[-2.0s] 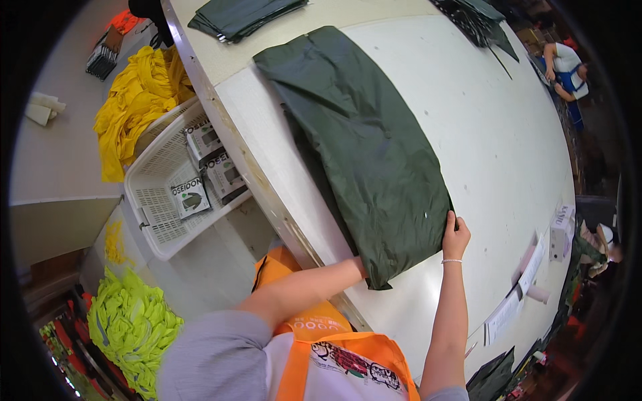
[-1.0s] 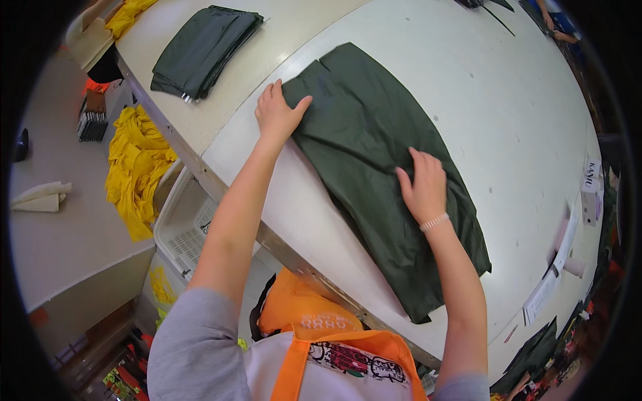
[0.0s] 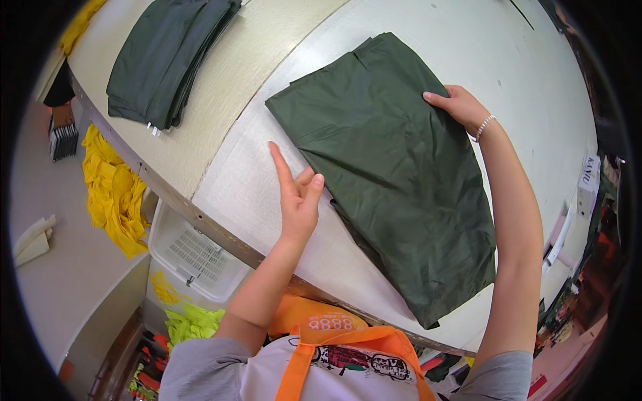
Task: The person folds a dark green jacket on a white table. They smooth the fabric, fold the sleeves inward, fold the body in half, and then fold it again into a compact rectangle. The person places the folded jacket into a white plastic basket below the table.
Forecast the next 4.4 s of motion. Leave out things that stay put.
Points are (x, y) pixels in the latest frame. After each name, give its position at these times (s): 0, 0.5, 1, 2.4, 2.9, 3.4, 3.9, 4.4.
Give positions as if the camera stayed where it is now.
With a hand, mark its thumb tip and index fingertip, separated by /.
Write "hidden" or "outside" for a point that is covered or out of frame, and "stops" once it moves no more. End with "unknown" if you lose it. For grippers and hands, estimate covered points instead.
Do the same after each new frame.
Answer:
dark green jacket: (393, 175) (432, 209) (422, 213) (418, 211) (415, 213) (422, 225) (431, 236) (429, 235)
left hand: (316, 171)/(286, 140) (348, 208)/(347, 187) (336, 196)/(339, 199) (340, 202)/(338, 199) (402, 209)/(410, 166) (393, 195)/(404, 156) (434, 211)/(445, 174) (449, 244)/(467, 219)
right hand: (422, 94)/(424, 96) (477, 156)/(472, 133) (450, 115)/(443, 125) (437, 113)/(447, 122) (408, 129)/(427, 100) (460, 222)/(477, 206) (440, 259)/(460, 244) (448, 290)/(465, 282)

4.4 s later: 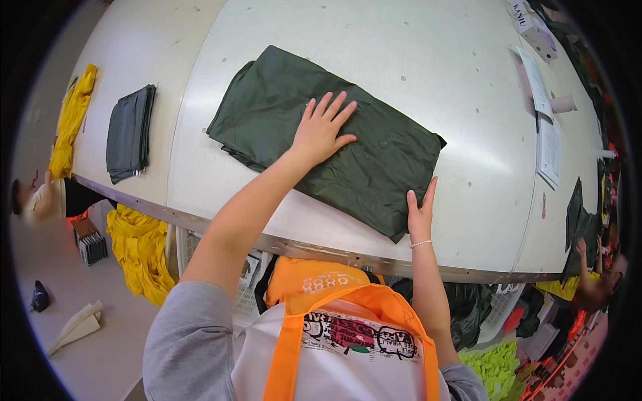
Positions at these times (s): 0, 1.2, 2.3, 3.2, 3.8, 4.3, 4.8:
dark green jacket: (331, 142) (329, 165) (326, 168) (341, 173) (334, 174) (337, 198) (316, 203)
left hand: (353, 136)/(350, 106) (323, 167)/(338, 165) (269, 132)/(269, 129) (305, 157)/(265, 135) (322, 184)/(297, 153) (314, 222)/(290, 216) (306, 248)/(270, 233)
right hand: (410, 190)/(434, 176) (365, 140)/(373, 142) (350, 100)/(354, 97) (386, 145)/(397, 154) (356, 171)/(367, 140) (364, 210)/(395, 182) (341, 224)/(368, 183)

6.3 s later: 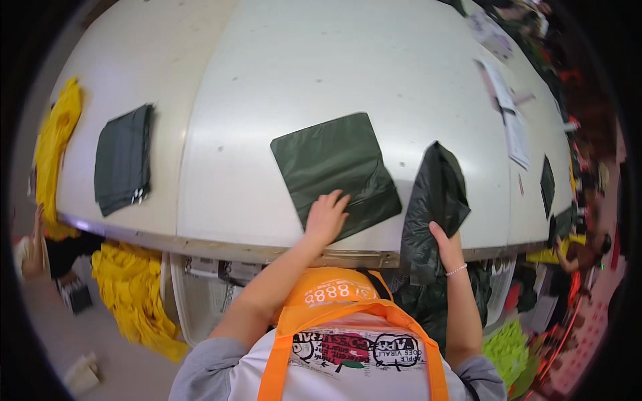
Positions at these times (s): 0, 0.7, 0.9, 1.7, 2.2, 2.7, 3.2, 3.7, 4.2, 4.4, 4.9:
dark green jacket: (435, 209) (447, 244) (369, 241) (372, 211) (390, 231) (389, 233) (382, 213) (353, 209) (356, 211) (358, 213) (384, 190)
green pouch with printed front: (335, 175) (353, 181) (360, 165) (382, 153) (358, 186) (411, 182) (400, 157) (369, 166) (372, 163) (378, 166) (394, 160)
left hand: (346, 216)/(347, 198) (350, 198)/(348, 195) (364, 182)/(360, 180) (331, 199)/(323, 206) (405, 215)/(395, 196) (392, 238)/(408, 219) (352, 222)/(357, 194) (344, 218)/(342, 205) (346, 221)/(346, 210) (345, 222)/(348, 213) (367, 214)/(366, 205)
right hand: (432, 223)/(438, 212) (433, 275)/(446, 258) (392, 287)/(394, 263) (375, 236)/(380, 213) (373, 228)/(374, 216) (390, 203)/(393, 190) (391, 173)/(402, 159) (371, 188)/(370, 181) (358, 162)/(363, 144) (364, 164)/(371, 146) (383, 227)/(376, 222)

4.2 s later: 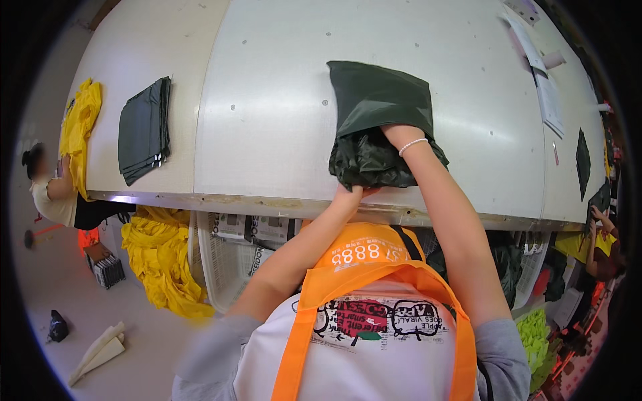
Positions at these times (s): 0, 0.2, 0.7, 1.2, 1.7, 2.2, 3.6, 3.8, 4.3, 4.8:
dark green jacket: (371, 158) (375, 162) (399, 134) (435, 141) (438, 141) (441, 137) (446, 162) (441, 167) (448, 160) (455, 163)
green pouch with printed front: (383, 105) (393, 110) (400, 97) (412, 101) (416, 103) (412, 117) (408, 126) (411, 131) (415, 133) (434, 139)
left hand: (363, 170)/(364, 159) (364, 172)/(367, 164) (381, 159)/(381, 151) (410, 147)/(411, 134) (412, 137)/(431, 117) (421, 130)/(449, 107) (428, 171)/(447, 162) (426, 181)/(439, 169) (438, 165)/(453, 157) (426, 187)/(434, 166)
right hand: (369, 105)/(375, 89) (378, 109)/(386, 92) (400, 174)/(393, 169) (405, 169)/(399, 157) (408, 170)/(399, 160) (411, 171)/(403, 170) (447, 182)/(455, 183) (457, 187)/(466, 187) (411, 207)/(414, 204) (428, 190)/(430, 190)

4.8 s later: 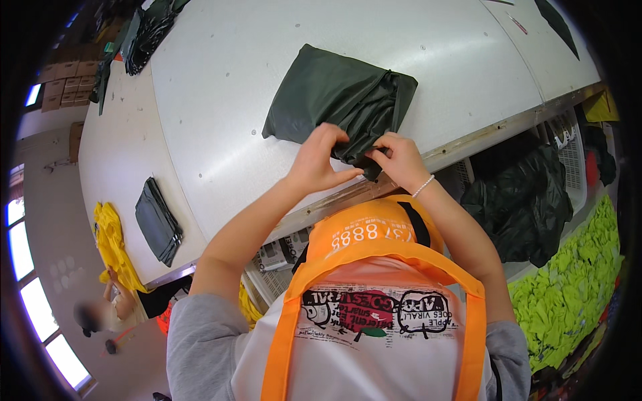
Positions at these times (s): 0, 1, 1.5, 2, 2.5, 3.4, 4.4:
dark green jacket: (377, 112) (334, 123) hidden hidden hidden hidden hidden
green pouch with printed front: (339, 106) (306, 142) (314, 136) (320, 139) (324, 139) (329, 137) (329, 133)
left hand: (356, 156)/(347, 133) (358, 168)/(352, 164) (368, 155)/(360, 114) (378, 153)/(369, 111) (387, 158)/(366, 102) (373, 110)/(339, 79) (376, 111)/(351, 89)
right hand: (370, 155)/(375, 152) (363, 182)/(365, 180) (377, 156)/(381, 153) (384, 159)/(380, 156) (397, 158)/(404, 158) (372, 88)/(369, 75) (404, 135)/(395, 113)

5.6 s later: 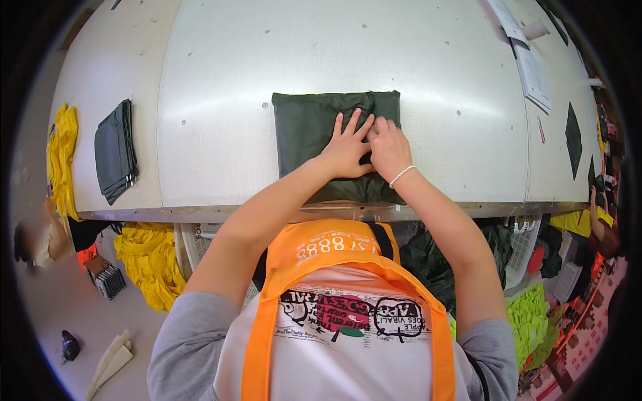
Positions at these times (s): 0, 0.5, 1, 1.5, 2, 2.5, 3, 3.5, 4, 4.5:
green pouch with printed front: (338, 147) (339, 155) (343, 158) (340, 159) (343, 160) (341, 154) (409, 129) (387, 142) (272, 274) (238, 275)
left hand: (371, 166)/(371, 144) (376, 159)/(388, 125) (373, 159)/(378, 144) (364, 124)/(363, 94) (374, 98)/(366, 101) (374, 95)/(364, 99) (395, 122)/(383, 94) (352, 208)/(311, 196) (264, 324)/(262, 325) (296, 308)/(294, 306)
right hand: (374, 140)/(373, 133) (393, 143)/(401, 133) (382, 129)/(387, 134) (378, 120)/(378, 118) (381, 102)/(383, 103) (384, 221)/(384, 215) (435, 166)/(425, 162) (429, 166)/(435, 156) (266, 283)/(264, 251) (329, 272)/(331, 260)

